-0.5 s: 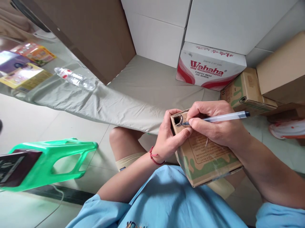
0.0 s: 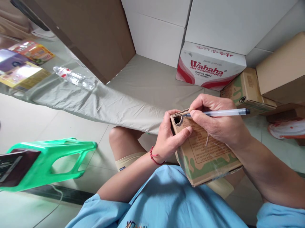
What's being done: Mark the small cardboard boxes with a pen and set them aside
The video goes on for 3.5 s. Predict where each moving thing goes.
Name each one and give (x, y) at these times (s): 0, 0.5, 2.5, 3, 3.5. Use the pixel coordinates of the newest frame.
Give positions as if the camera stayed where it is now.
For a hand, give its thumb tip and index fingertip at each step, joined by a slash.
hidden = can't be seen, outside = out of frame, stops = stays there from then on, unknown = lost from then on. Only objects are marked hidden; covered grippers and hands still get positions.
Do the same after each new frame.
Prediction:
green-printed cardboard box: (206, 149) (205, 149) (211, 141) (207, 126) (205, 114)
pen with clear barrel: (216, 113) (214, 113) hidden hidden (223, 140)
left hand: (193, 127)/(182, 115) (193, 127)/(182, 116) (178, 138)/(181, 129) (179, 135)/(175, 119) (173, 126)/(171, 114)

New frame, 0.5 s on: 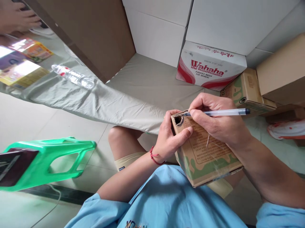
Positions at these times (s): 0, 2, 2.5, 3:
green-printed cardboard box: (206, 149) (211, 141) (208, 126) (205, 115)
pen with clear barrel: (216, 113) hidden hidden (223, 141)
left hand: (194, 128)/(183, 116) (178, 138)/(181, 129) (180, 135)/(176, 119) (174, 127)/(172, 114)

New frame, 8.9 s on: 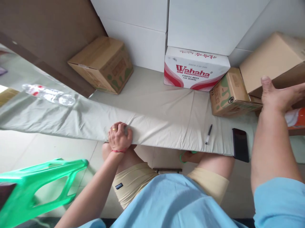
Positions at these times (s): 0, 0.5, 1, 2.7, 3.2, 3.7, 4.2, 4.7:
plain brown cardboard box: (273, 65) (231, 102) (187, 141) (197, 164) (188, 162) (185, 146) (182, 131) (178, 157)
left hand: (128, 128)/(127, 126) (129, 129)/(127, 127) (148, 142)/(150, 136) (169, 192)/(162, 149) (153, 160)/(160, 158) unknown

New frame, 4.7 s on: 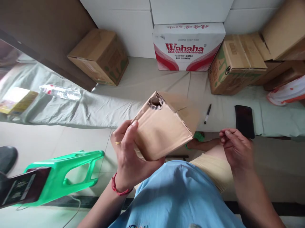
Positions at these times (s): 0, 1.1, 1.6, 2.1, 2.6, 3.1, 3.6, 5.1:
pen with clear barrel: (207, 114) (217, 101) (251, 86) (216, 102) (214, 101) (211, 97) (212, 99) (223, 95)
plain brown cardboard box: (164, 125) (184, 122) (185, 123) (182, 124) stops
left hand: (159, 150)/(138, 122) (186, 149)/(188, 140) (191, 133)/(192, 115) (193, 136)/(196, 114) (191, 134)/(193, 115) stops
right hand: (224, 130)/(223, 131) (217, 105)/(216, 105) (222, 87)/(222, 95) (197, 101)/(197, 101) (194, 101)/(193, 108) (192, 103)/(195, 112) (197, 105)/(199, 113) (202, 102)/(204, 109)

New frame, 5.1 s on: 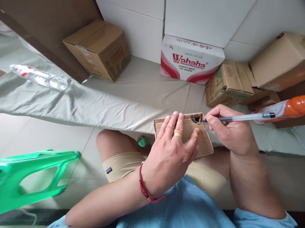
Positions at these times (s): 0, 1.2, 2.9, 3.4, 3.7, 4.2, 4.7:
pen with clear barrel: (239, 118) hidden (208, 115) stops
plain brown cardboard box: (186, 135) (186, 134) (192, 123) (183, 120) (188, 124) (191, 126) (141, 101)
black smartphone: (232, 138) (232, 138) hidden (212, 131) (225, 131) (234, 131) (232, 129)
left hand: (194, 145)/(198, 129) (196, 153)/(194, 130) (185, 146)/(195, 143) (185, 147)/(197, 143) (183, 147)/(194, 141) (179, 159)/(164, 110) (142, 119)/(94, 73)

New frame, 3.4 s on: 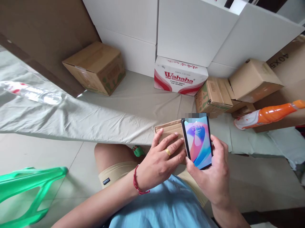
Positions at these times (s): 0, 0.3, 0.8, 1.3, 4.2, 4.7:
plain brown cardboard box: (174, 134) (178, 138) (180, 140) (138, 123) (64, 101) (64, 101)
black smartphone: (198, 142) (213, 139) (221, 137) (220, 135) hidden (218, 132)
green-printed cardboard box: (213, 97) (213, 97) (213, 97) (213, 97) hidden (175, 155)
left hand: (177, 157)/(187, 153) (175, 157)/(184, 151) (172, 168)/(158, 127) (138, 134)/(100, 101) (162, 177)/(157, 127) (134, 187)/(146, 139)

